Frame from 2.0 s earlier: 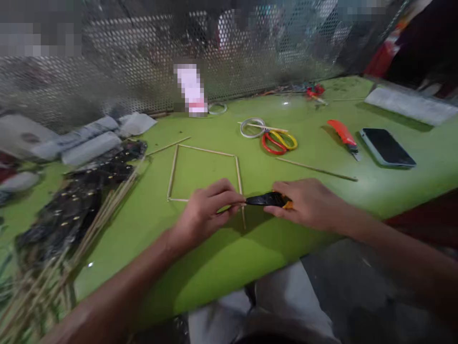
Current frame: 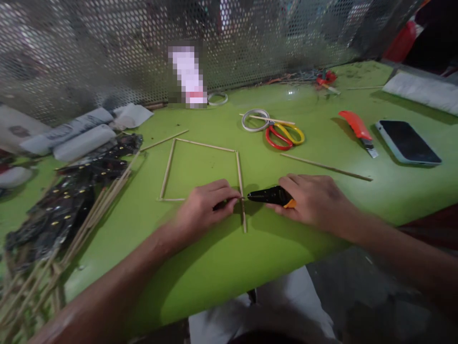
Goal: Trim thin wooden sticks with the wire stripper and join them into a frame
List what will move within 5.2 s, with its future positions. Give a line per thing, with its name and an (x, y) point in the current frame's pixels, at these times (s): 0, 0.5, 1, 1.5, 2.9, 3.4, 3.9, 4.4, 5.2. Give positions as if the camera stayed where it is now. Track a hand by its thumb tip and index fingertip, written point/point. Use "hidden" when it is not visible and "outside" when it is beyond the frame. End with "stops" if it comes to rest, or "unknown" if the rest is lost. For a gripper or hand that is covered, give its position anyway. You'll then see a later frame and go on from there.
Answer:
black wire stripper with orange handles: (278, 196) (277, 196) (277, 196) (276, 197) (281, 202) (249, 197) (247, 190) (250, 190) (271, 188)
frame of thin jointed wooden sticks: (204, 173) (204, 174) (203, 173) (203, 173) (204, 176) (198, 176) (195, 177) (196, 175) (199, 170)
left hand: (236, 199)/(243, 200) (236, 198)/(243, 199) (236, 200)/(243, 200) (236, 200)/(242, 197) (240, 203)/(245, 203) (222, 191)/(222, 190) (218, 185)/(220, 185) (219, 187)/(222, 185) (236, 196)/(240, 194)
right hand: (269, 202)/(284, 192) (269, 202)/(283, 192) (269, 203)/(282, 192) (266, 202)/(281, 191) (270, 213)/(288, 216) (246, 204)/(262, 225) (237, 199)/(254, 213) (237, 196)/(260, 209) (258, 195)/(277, 200)

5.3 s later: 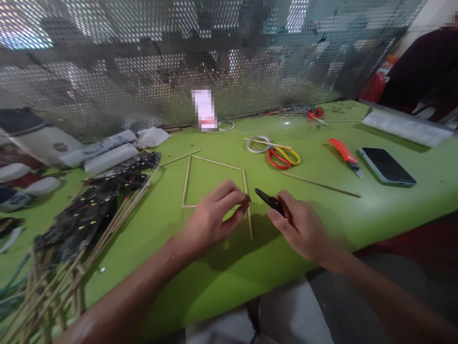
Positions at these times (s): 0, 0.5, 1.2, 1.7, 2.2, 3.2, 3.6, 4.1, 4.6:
black wire stripper with orange handles: (276, 204) (262, 206) (261, 206) (261, 206) (261, 205) (263, 203) (264, 202) (262, 201) (258, 201)
frame of thin jointed wooden sticks: (217, 184) (213, 188) (212, 188) (212, 188) (212, 187) (208, 190) (211, 193) (209, 194) (206, 196)
left hand: (244, 205)/(251, 205) (241, 202)/(247, 208) (240, 201)/(247, 205) (240, 201)/(246, 206) (241, 200)/(247, 206) (235, 199)/(235, 205) (236, 197)/(239, 204) (234, 195)/(238, 203) (230, 192)/(233, 195)
right hand: (266, 210)/(281, 215) (254, 215)/(263, 219) (255, 214)/(262, 221) (254, 212)/(260, 220) (254, 214)/(264, 220) (253, 208)/(271, 217) (253, 206)/(271, 214) (251, 205)/(269, 213) (245, 200)/(262, 211)

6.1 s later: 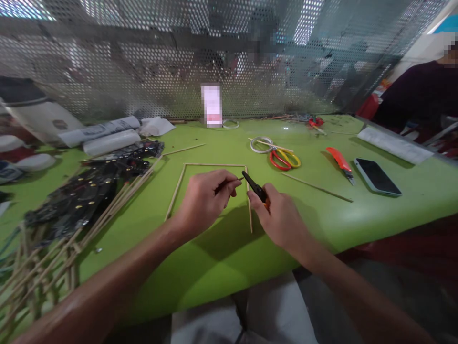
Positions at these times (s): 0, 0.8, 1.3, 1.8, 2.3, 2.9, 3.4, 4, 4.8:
frame of thin jointed wooden sticks: (210, 188) (209, 188) (209, 190) (208, 191) (200, 192) (205, 191) (210, 194) (209, 194) (209, 191)

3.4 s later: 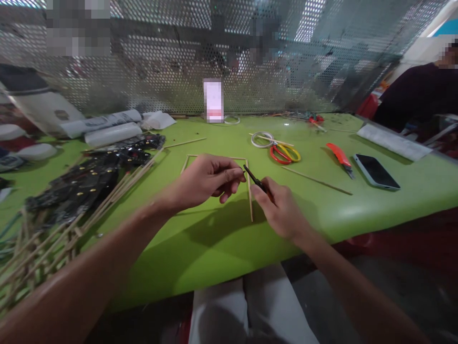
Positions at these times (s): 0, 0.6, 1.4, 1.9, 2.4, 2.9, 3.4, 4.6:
black wire stripper with orange handles: (261, 186) (263, 186) (261, 188) (258, 185) (254, 182) (251, 171) stops
frame of thin jointed wooden sticks: (212, 181) (212, 180) (211, 178) (210, 177) (207, 179) (213, 179) (211, 178) (222, 179)
left hand: (243, 172)/(239, 187) (243, 174)/(241, 187) (241, 176)/(241, 182) (238, 172)/(238, 178) (236, 170)/(237, 177) (236, 165)/(234, 170) (227, 160)/(229, 163) (238, 169)/(236, 176)
right hand: (250, 186)/(262, 199) (251, 190)/(266, 194) (249, 188)/(260, 193) (245, 186)/(256, 196) (241, 184)/(253, 192) (241, 173)/(249, 172) (237, 173)/(247, 176) (239, 176)/(247, 170)

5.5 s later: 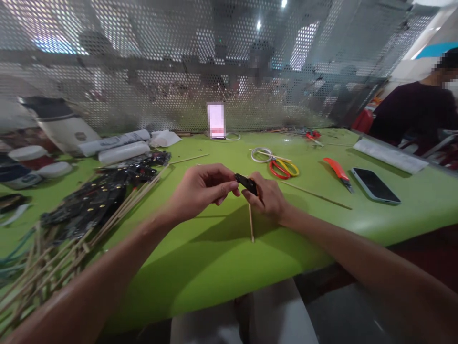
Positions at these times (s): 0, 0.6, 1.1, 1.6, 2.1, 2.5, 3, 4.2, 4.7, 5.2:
black wire stripper with orange handles: (251, 186) (252, 191) (253, 199) (251, 191) (250, 189) (260, 178) (258, 202) (257, 204) (263, 205) (264, 221)
frame of thin jointed wooden sticks: (220, 195) (220, 194) (222, 193) (223, 192) (222, 189) (219, 187) (214, 187) (213, 190) (214, 190) (217, 187)
left hand: (240, 187)/(238, 185) (242, 195)/(239, 191) (246, 206)/(240, 203) (237, 187)/(236, 184) (230, 184)/(232, 182) (229, 187)/(230, 189) (229, 208)/(230, 210) (233, 208)/(236, 208) (235, 205)/(239, 207) (232, 204)/(232, 206)
right hand: (240, 190)/(248, 189) (245, 197)/(248, 197) (245, 209)/(243, 206) (240, 195)/(247, 195) (240, 198)/(247, 190) (251, 186)/(252, 180) (254, 211)/(259, 197) (253, 209)/(261, 200) (261, 208)/(267, 203) (261, 224)/(253, 212)

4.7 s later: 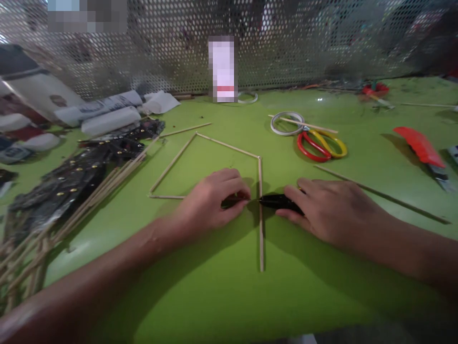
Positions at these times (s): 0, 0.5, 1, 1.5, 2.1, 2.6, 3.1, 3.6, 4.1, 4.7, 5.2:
black wire stripper with orange handles: (284, 203) (284, 229) (309, 243) (305, 232) (334, 161) (357, 156) (312, 203) (288, 204) (286, 206) (290, 202) (287, 191)
left hand: (241, 200)/(247, 203) (235, 200)/(235, 202) (257, 224)/(258, 223) (255, 224)/(258, 225) (282, 174)/(288, 174) (284, 168)/(285, 174) (277, 214)/(265, 224) (257, 211)/(250, 221) (255, 210)/(252, 226) (264, 209)/(260, 209) (260, 190)/(249, 200)
right hand: (281, 209)/(291, 198) (278, 236)/(267, 211) (305, 249)/(300, 221) (293, 237)/(309, 222) (319, 170)/(337, 155) (339, 163)/(352, 152) (304, 203)/(309, 190) (282, 205)/(293, 194) (293, 196)/(293, 194) (310, 190)/(300, 196) (304, 180)/(297, 184)

